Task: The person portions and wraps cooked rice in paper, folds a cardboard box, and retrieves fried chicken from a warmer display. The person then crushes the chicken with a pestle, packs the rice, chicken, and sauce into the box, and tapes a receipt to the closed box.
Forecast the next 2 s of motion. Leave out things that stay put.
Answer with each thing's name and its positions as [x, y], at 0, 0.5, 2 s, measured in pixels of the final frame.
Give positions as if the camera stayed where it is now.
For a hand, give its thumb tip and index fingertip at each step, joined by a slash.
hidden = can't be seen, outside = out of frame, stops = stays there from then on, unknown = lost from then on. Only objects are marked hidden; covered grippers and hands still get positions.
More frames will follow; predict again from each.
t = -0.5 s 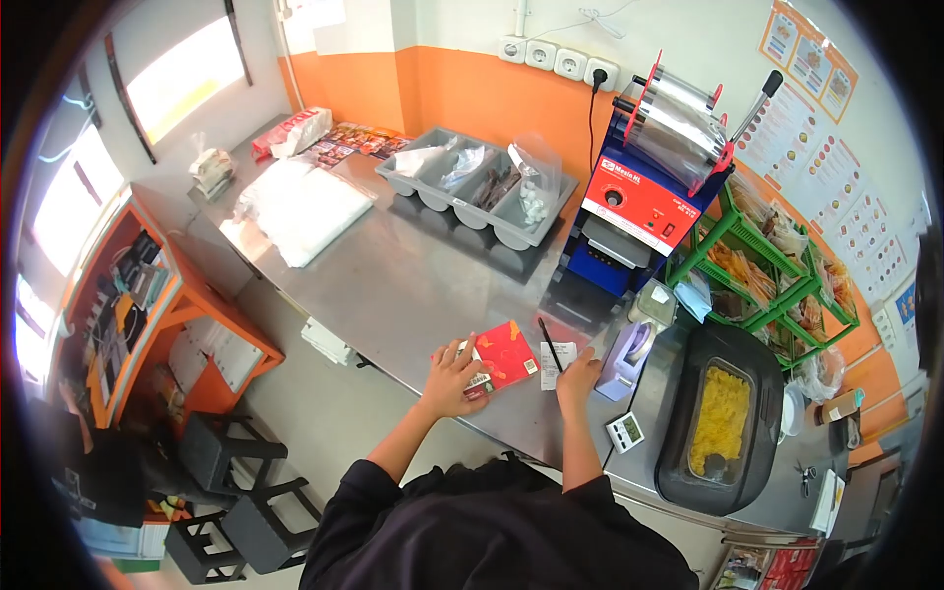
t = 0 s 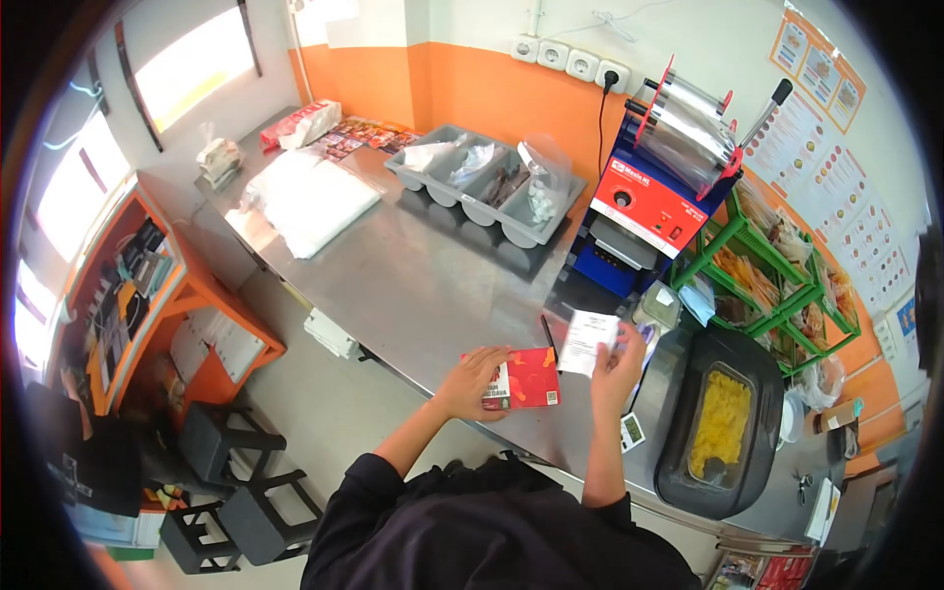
red cardboard food box: [519, 379] [539, 376] [537, 376]
white paper receipt: [588, 342] [525, 390] [523, 390]
left hand: [504, 411]/[512, 359] [516, 404]/[527, 375] [515, 403]/[524, 375]
right hand: [596, 348]/[615, 325] [628, 377]/[641, 373] [535, 359]/[545, 362]

